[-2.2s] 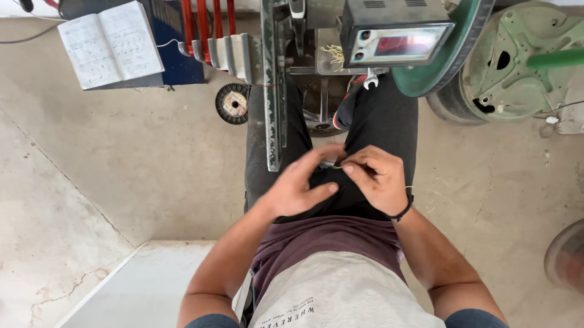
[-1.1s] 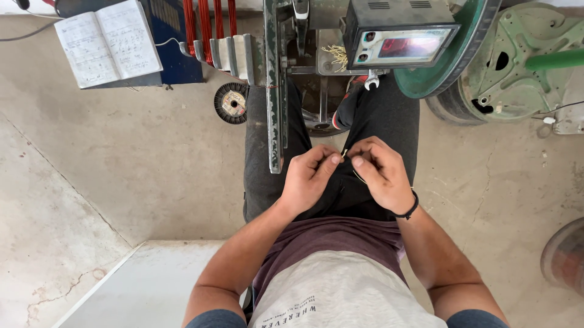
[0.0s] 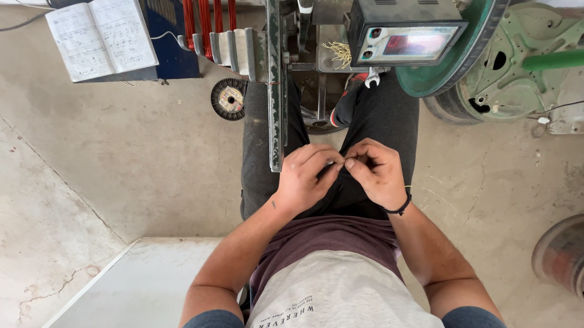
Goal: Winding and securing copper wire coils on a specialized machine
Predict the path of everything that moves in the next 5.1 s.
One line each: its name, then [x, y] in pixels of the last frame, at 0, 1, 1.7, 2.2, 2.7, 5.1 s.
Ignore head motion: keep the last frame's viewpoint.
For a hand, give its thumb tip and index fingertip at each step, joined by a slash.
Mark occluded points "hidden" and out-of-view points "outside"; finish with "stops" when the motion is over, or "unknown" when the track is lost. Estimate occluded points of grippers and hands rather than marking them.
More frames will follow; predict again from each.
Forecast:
yellow tie string: [344, 161] [341, 163] [348, 163] [382, 155] hidden outside
yellow tie string: hidden hidden hidden [338, 191] hidden [259, 200]
yellow tie string: hidden hidden [360, 178] [376, 176] stops
left hand: [340, 161]/[342, 159] [338, 162]/[338, 163] [339, 175]/[339, 176] [318, 224]/[324, 226] [112, 301]/[145, 306] [163, 69]/[162, 68]
right hand: [347, 158]/[347, 161] [343, 162]/[343, 163] [358, 149]/[355, 150] [433, 115]/[431, 115] [466, 256]/[467, 253] outside

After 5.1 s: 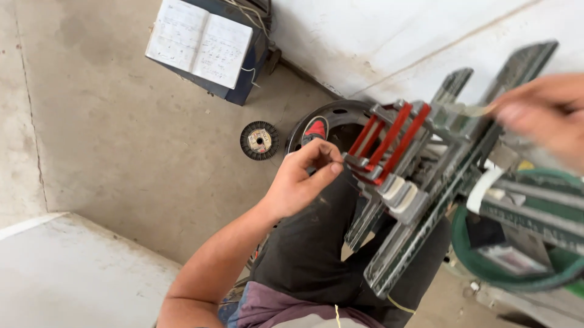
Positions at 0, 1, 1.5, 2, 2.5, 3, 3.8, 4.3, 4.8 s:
yellow tie string: [464, 109] [409, 163] [401, 151] [377, 144] [396, 150] [390, 143] [392, 140] [394, 142] [407, 143]
left hand: [338, 166]/[337, 164] [365, 129]/[380, 135] [368, 137]/[389, 131] [346, 145]/[346, 154] [391, 157]/[400, 146] [385, 150]/[388, 148] [385, 145]/[385, 145] [373, 136]/[369, 131] [398, 148]/[404, 99]
right hand: [502, 108]/[489, 105] [438, 157]/[440, 160] [421, 150]/[418, 150] [412, 151]/[403, 138] [402, 161]/[406, 147] [400, 143]/[391, 131] [397, 145]/[384, 124] [419, 152]/[444, 159] [428, 136]/[431, 138]

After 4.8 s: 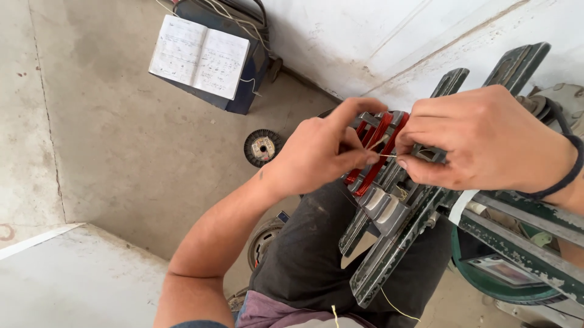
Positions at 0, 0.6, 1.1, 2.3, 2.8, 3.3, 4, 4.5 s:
yellow tie string: [385, 156] [374, 154] [365, 152] [377, 147] stops
yellow tie string: [335, 316] [335, 316] [335, 316] [335, 316] [356, 225] [374, 147] [362, 137] [363, 149]
left hand: [377, 161]/[380, 112] [368, 161]/[360, 155] [353, 148]/[355, 151] outside/[376, 313] outside/[253, 301] [396, 157]/[388, 166] [382, 144]/[375, 155] [362, 164]/[344, 169]
right hand: [406, 149]/[410, 151] [383, 164]/[379, 143] [374, 152]/[371, 144] [394, 107]/[398, 87] [400, 114]/[401, 93] [406, 107]/[404, 78] stops

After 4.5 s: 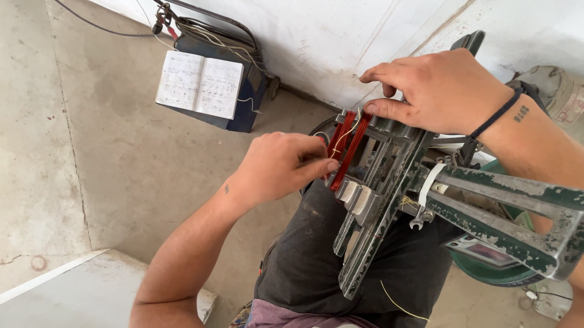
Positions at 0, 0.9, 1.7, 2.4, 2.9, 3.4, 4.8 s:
yellow tie string: [347, 150] [352, 167] [337, 167] [333, 178] [335, 164] [345, 170] [337, 170]
left hand: [332, 162]/[318, 168] [322, 131]/[353, 168] [326, 146]/[344, 174] [318, 141]/[339, 178] [315, 174]/[317, 172] [314, 188]/[307, 193] [333, 168]/[336, 167]
right hand: [371, 107]/[367, 78] [378, 164]/[363, 146] [363, 182]/[346, 165] [347, 187]/[346, 175] [348, 155]/[348, 155] [356, 161]/[357, 158] [351, 168]/[346, 162]

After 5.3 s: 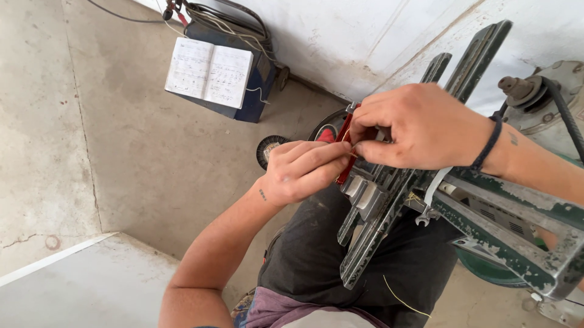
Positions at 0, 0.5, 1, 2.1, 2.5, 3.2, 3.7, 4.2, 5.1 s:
yellow tie string: [352, 154] [364, 141] [369, 148] [347, 156] [352, 144] [348, 157] stops
left hand: [339, 162]/[344, 162] [346, 152]/[337, 149] [361, 155]/[345, 134] [339, 149]/[341, 151] [346, 147]/[345, 152] [327, 187]/[322, 158] [340, 227]/[339, 228] [344, 253]/[339, 255] [322, 219]/[319, 221]
right hand: [360, 146]/[361, 146] [381, 124]/[393, 130] [387, 138]/[394, 144] [356, 156]/[358, 144] [358, 147]/[358, 142] unknown

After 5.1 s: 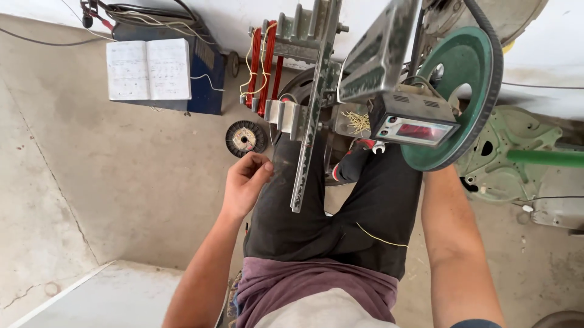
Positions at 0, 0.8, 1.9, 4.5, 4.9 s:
metal winding form with copper coils: [301, 80] [301, 80] [301, 80] [337, 109] [290, 124]
blue-handled cutting pliers: hidden [514, 189] [294, 180] hidden [531, 235]
left hand: [270, 163]/[270, 166] [283, 150]/[278, 128] [278, 151]/[282, 145] [284, 169]/[299, 189] [259, 247]/[289, 242]
right hand: [469, 94]/[471, 99] [542, 187]/[540, 168] [301, 204]/[281, 183] unknown

